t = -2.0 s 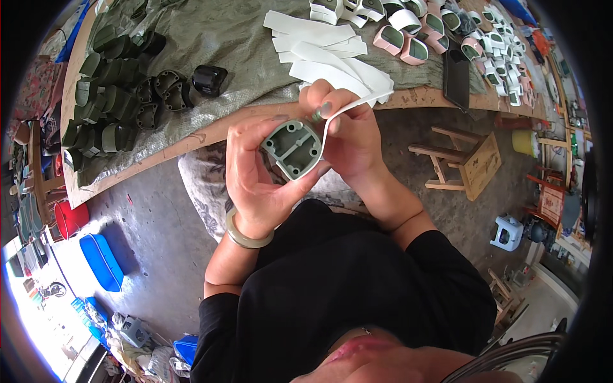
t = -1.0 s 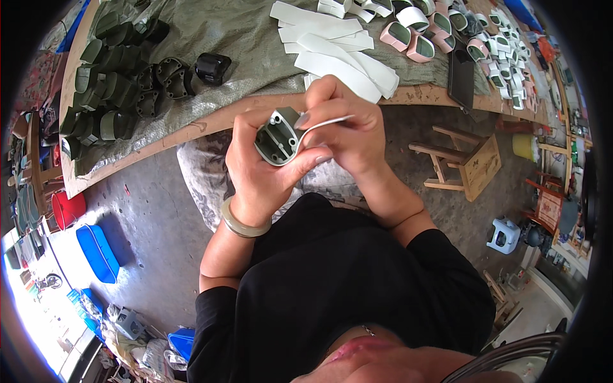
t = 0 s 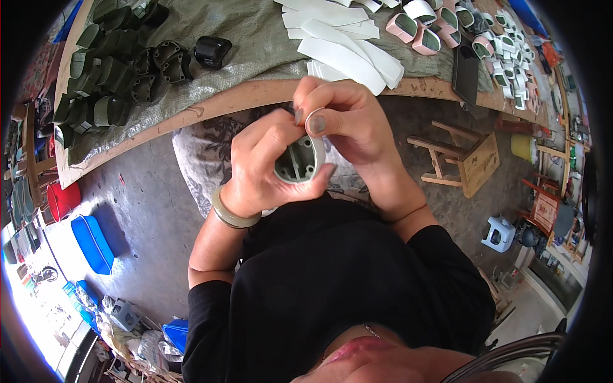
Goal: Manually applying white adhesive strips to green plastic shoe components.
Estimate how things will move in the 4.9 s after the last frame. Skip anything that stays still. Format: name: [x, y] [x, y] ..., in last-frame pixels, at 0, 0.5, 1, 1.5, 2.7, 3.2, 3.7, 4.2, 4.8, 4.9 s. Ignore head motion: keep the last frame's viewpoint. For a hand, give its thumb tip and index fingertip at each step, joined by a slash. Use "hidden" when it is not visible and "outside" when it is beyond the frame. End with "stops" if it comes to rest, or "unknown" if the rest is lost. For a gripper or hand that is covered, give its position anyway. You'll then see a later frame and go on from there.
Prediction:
green plastic shoe heel: [298, 158] [277, 114] [276, 138] [301, 149] [282, 118] [286, 116] [298, 116] [294, 112] [296, 114] [297, 116]
white adhesive strip: [318, 155] [286, 110] [294, 132] [321, 147] [280, 115] [286, 115] [295, 108] [293, 110] [294, 113] [295, 116]
left hand: [328, 163]/[308, 136] [303, 135]/[276, 86] [317, 142]/[274, 118] [324, 145]/[294, 124] [301, 136]/[267, 102] [304, 137]/[280, 101] [318, 147]/[288, 92] [310, 137]/[290, 96] [286, 122]/[287, 91] [284, 123]/[287, 94]
right hand: [311, 127]/[304, 121] [299, 124]/[296, 120] [306, 117]/[301, 114] [316, 108]/[298, 107] [296, 138]/[304, 103] [290, 134]/[305, 105] [311, 149]/[337, 128] [301, 131]/[323, 106] [316, 107]/[314, 91] [318, 110]/[317, 88]

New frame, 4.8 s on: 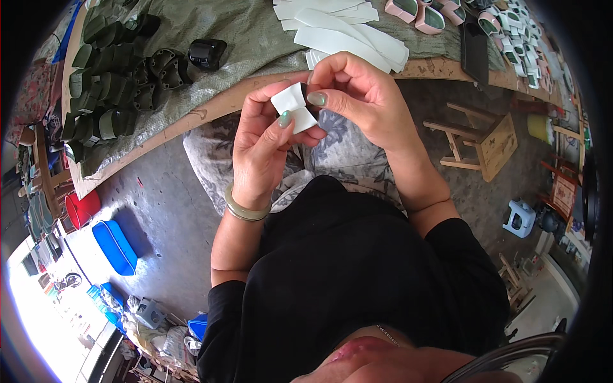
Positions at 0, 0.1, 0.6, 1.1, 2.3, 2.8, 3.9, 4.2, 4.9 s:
green plastic shoe heel: [296, 108] [297, 110] [315, 127] [312, 120] [306, 114] [305, 115] [309, 118] stops
white adhesive strip: [294, 107] [295, 110] [314, 132] [314, 129] [306, 118] [308, 121] [312, 125] [313, 127] [309, 130]
left hand: [286, 117]/[285, 85] [285, 118]/[286, 88] [307, 137]/[310, 99] [305, 134]/[291, 89] [317, 134]/[294, 108] [314, 136]/[290, 110] [318, 140]/[295, 113] [319, 142]/[298, 116] [302, 139]/[291, 109]
right hand: [316, 99]/[313, 82] [318, 102]/[315, 79] [315, 114]/[316, 107] [316, 95]/[313, 92] [325, 112]/[319, 106] [322, 113]/[319, 108] [332, 119]/[322, 114] [327, 117]/[322, 112] [338, 108]/[324, 104]

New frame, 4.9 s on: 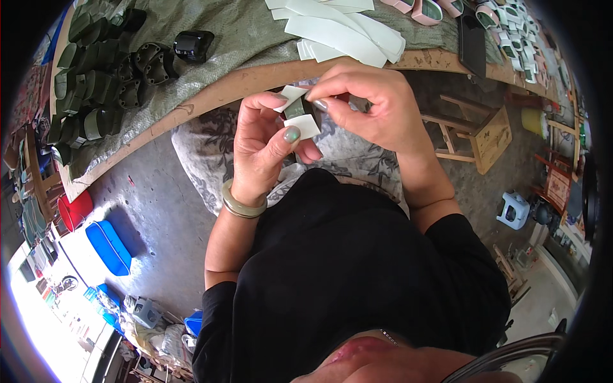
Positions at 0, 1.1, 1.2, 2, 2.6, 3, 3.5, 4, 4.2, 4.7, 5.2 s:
green plastic shoe heel: [298, 112] [309, 117] [310, 118] [308, 120] [311, 109] [305, 100] [307, 106] [302, 102] [299, 103] [301, 103] [319, 86]
white adhesive strip: [301, 123] [306, 118] [308, 119] [308, 122] [311, 109] [305, 100] [304, 100] [301, 98] [299, 99] [300, 102] [319, 83]
left hand: [294, 133]/[281, 101] [297, 132]/[292, 82] [299, 137]/[295, 89] [312, 152]/[301, 99] [316, 138]/[297, 86] [304, 118]/[292, 85] [287, 103]/[292, 91] [296, 110]/[292, 89] [299, 113]/[289, 90] [285, 110]/[282, 93] [301, 120]/[294, 61]
right hand: [331, 99]/[317, 95] [352, 110]/[345, 103] [345, 105]/[333, 98] [333, 113]/[305, 112] [324, 102]/[334, 100] [319, 110]/[325, 104] [321, 120]/[328, 116] [317, 110]/[319, 107] [317, 113]/[317, 101] [317, 106]/[317, 94] [335, 96]/[337, 92]

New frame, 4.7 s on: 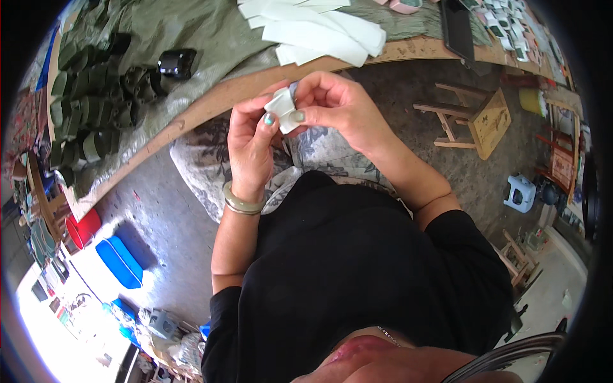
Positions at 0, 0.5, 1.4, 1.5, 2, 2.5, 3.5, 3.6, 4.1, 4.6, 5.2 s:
green plastic shoe heel: [284, 110] [299, 91] hidden hidden hidden hidden hidden hidden hidden hidden hidden
white adhesive strip: [284, 109] [299, 88] hidden hidden hidden hidden hidden hidden hidden hidden hidden
white adhesive strip: [318, 36] [318, 36] [307, 40] [306, 34] [281, 69] [342, 45] [340, 95] [339, 91] [329, 77] [355, 67] [357, 69]
green plastic shoe heel: hidden hidden hidden hidden hidden hidden hidden hidden [214, 31] [245, 38] [248, 41]
left hand: [270, 119]/[266, 102] [281, 128]/[271, 71] [299, 110]/[302, 98] [294, 113]/[311, 105] [276, 82]/[282, 72] outside outside outside [201, 41]/[212, 9] [250, 61]/[160, 21] [248, 66]/[167, 29]
right hand: [300, 111]/[299, 99] [316, 99]/[318, 95] [319, 51]/[304, 20] [323, 53]/[312, 27] [321, 103]/[317, 79] [325, 70]/[317, 65] [319, 93]/[314, 79] [311, 90]/[306, 77] [297, 66]/[291, 59] [326, 54]/[319, 49] [329, 60]/[323, 54]

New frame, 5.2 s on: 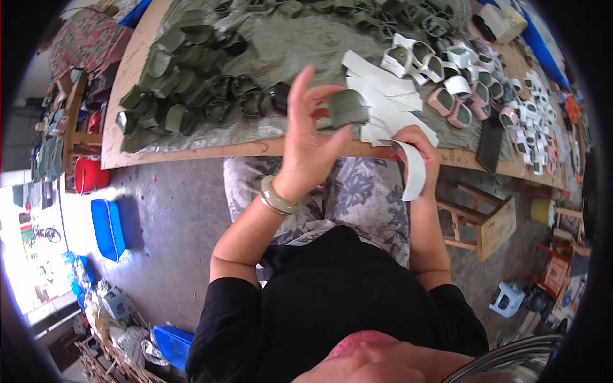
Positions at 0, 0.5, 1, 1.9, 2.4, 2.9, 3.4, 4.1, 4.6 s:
white adhesive strip: [414, 163] [415, 161] [414, 160] [411, 162] [408, 165] [407, 169] [409, 171] [395, 151] [391, 154]
green plastic shoe heel: [348, 107] [340, 112] [305, 97] [142, 73] [156, 57] [175, 39] stops
green plastic shoe heel: hidden hidden hidden hidden hidden hidden [282, 6] [331, 153] [335, 154]
left hand: [346, 130]/[308, 68] [338, 135]/[310, 78] [310, 117]/[269, 69] [153, 82]/[120, 67] [190, 58]/[175, 35] [279, 14]/[296, 3] [281, 12]/outside [316, 150]/[333, 125] [318, 144]/[340, 132]
right hand: [396, 148]/[394, 142] [396, 145]/[397, 140] [396, 146]/[396, 139] [395, 147]/[393, 138] [392, 150]/[390, 142] [391, 155]/[389, 150] [389, 157]/[388, 148] [368, 160]/[363, 146] [363, 158]/[360, 144]

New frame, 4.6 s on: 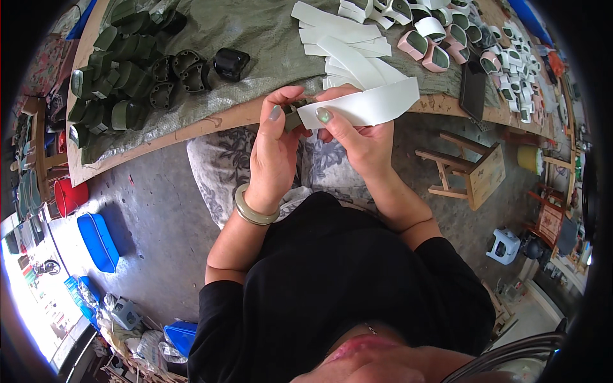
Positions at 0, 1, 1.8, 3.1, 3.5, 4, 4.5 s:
white adhesive strip: [359, 106] [364, 123] [358, 115] [344, 138] [349, 151] [348, 156] [329, 142]
green plastic shoe heel: [294, 115] [297, 128] [335, 145] [311, 142] [316, 154] [314, 152] [297, 141]
left hand: [272, 108]/[297, 90] [317, 133]/[286, 90] [344, 162]/[325, 124] [341, 167]/[304, 110] [342, 177]/[308, 123] [342, 186]/[305, 118] [324, 174]/[280, 107]
right hand: [326, 115]/[321, 100] [331, 133]/[328, 114] [366, 104]/[345, 104] [363, 117]/[348, 111] [364, 118]/[365, 98] [376, 185]/[336, 137] [439, 116]/[418, 66]

